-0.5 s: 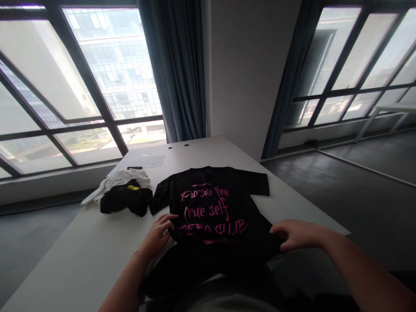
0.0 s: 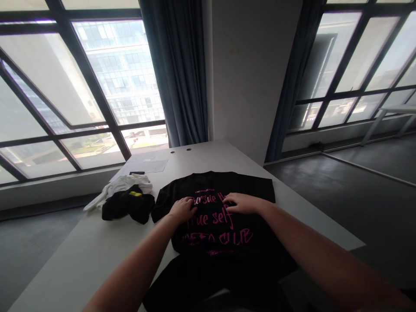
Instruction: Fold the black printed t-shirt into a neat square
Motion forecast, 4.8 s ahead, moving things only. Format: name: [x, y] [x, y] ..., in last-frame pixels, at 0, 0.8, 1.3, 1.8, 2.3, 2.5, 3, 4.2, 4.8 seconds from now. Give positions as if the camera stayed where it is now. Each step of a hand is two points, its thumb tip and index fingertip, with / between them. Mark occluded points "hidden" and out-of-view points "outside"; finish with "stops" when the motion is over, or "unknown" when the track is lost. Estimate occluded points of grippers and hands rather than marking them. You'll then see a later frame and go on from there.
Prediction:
left hand: [197, 208]/[195, 203] [196, 179]/[192, 175] stops
right hand: [226, 211]/[221, 203] [217, 176]/[221, 172] [207, 177]/[213, 173] [212, 176]/[213, 170] [239, 176]/[239, 173] [240, 177]/[241, 174] [247, 172]/[248, 172] [236, 177]/[238, 174] [252, 182]/[254, 177]

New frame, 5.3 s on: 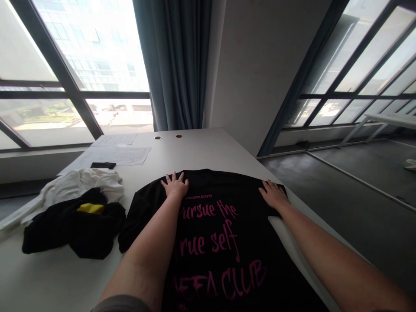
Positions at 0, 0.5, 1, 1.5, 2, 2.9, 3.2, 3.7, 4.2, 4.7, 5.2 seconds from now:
black t-shirt with pink print: [213, 263] [213, 264] [213, 263] [213, 263] [214, 265] [214, 264] [213, 266] [209, 265] [211, 267] [211, 269] [226, 250]
right hand: [260, 187]/[264, 181] [274, 188]/[283, 187] [281, 191]/[282, 192] [266, 182]/[260, 177] [224, 209]/[218, 191] [228, 185]/[230, 177] [225, 188]/[225, 179] [220, 193]/[215, 185] [245, 186]/[249, 183] [249, 191]/[250, 184] unknown

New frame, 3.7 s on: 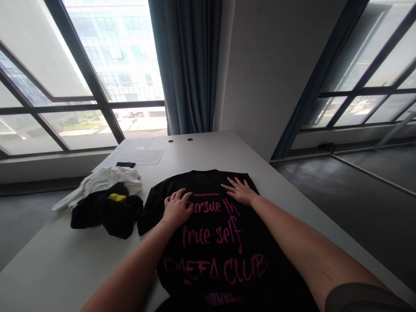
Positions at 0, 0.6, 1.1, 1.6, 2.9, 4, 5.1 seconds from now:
black t-shirt with pink print: [214, 256] [216, 258] [216, 259] [230, 244] stops
left hand: [189, 202]/[189, 193] [164, 234]/[168, 222] [154, 227]/[151, 218] [158, 221]/[151, 215] [153, 206]/[149, 197] [207, 200]/[204, 187] [179, 181]/[178, 178]
right hand: [227, 192]/[223, 185] [252, 186]/[257, 183] [256, 192]/[258, 185] unknown

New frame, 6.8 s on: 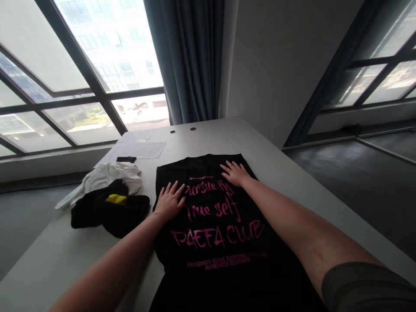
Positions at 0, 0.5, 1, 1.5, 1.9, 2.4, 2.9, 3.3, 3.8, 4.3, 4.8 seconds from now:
black t-shirt with pink print: [218, 233] [218, 233] [218, 235] [217, 238] [217, 256] [214, 268] [212, 256] [212, 239] [212, 239] [210, 230] [207, 212]
left hand: [184, 198]/[184, 186] [183, 208]/[188, 196] [169, 257]/[175, 236] [171, 306]/[170, 303] outside/[141, 310] outside [138, 269]/[138, 257] [165, 195]/[162, 189] [165, 180]/[162, 175] [165, 174]/[164, 170] [166, 163]/[164, 160]

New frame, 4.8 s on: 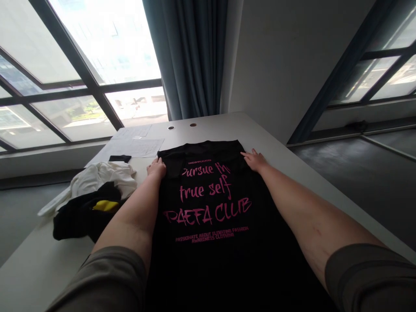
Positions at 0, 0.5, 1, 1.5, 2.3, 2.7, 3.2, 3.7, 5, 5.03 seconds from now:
black t-shirt with pink print: [208, 215] [209, 212] [208, 212] [208, 220] [210, 237] [213, 248] [211, 234] [211, 227] [210, 239] [210, 239]
left hand: [163, 162]/[161, 158] [187, 177]/[187, 168] [186, 260]/[193, 235] outside/[175, 294] outside outside [173, 273]/[175, 249] [176, 260]/[177, 237] outside outside
right hand: [244, 157]/[241, 153] [246, 160]/[243, 157] [266, 196]/[257, 189] [294, 255]/[278, 232] outside outside [259, 218]/[260, 198] [253, 231]/[250, 210] [272, 295]/[258, 263] [272, 297]/[258, 264]

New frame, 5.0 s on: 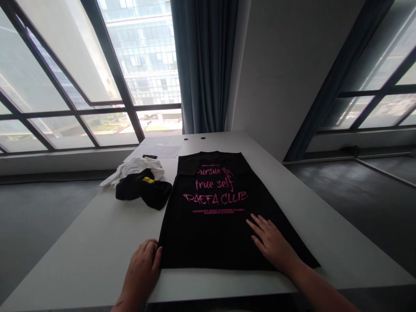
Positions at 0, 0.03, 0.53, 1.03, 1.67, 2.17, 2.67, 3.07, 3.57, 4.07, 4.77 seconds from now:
black t-shirt with pink print: [216, 200] [216, 200] [215, 200] [213, 198] [219, 201] [223, 202] [227, 203] [225, 198] stops
left hand: [159, 248]/[158, 254] [159, 248]/[157, 254] [160, 250]/[159, 244] [163, 238]/[164, 228] unknown
right hand: [253, 236]/[246, 221] [253, 237]/[246, 221] [250, 219]/[244, 215] [196, 181]/[195, 183] [176, 168]/[177, 166] unknown

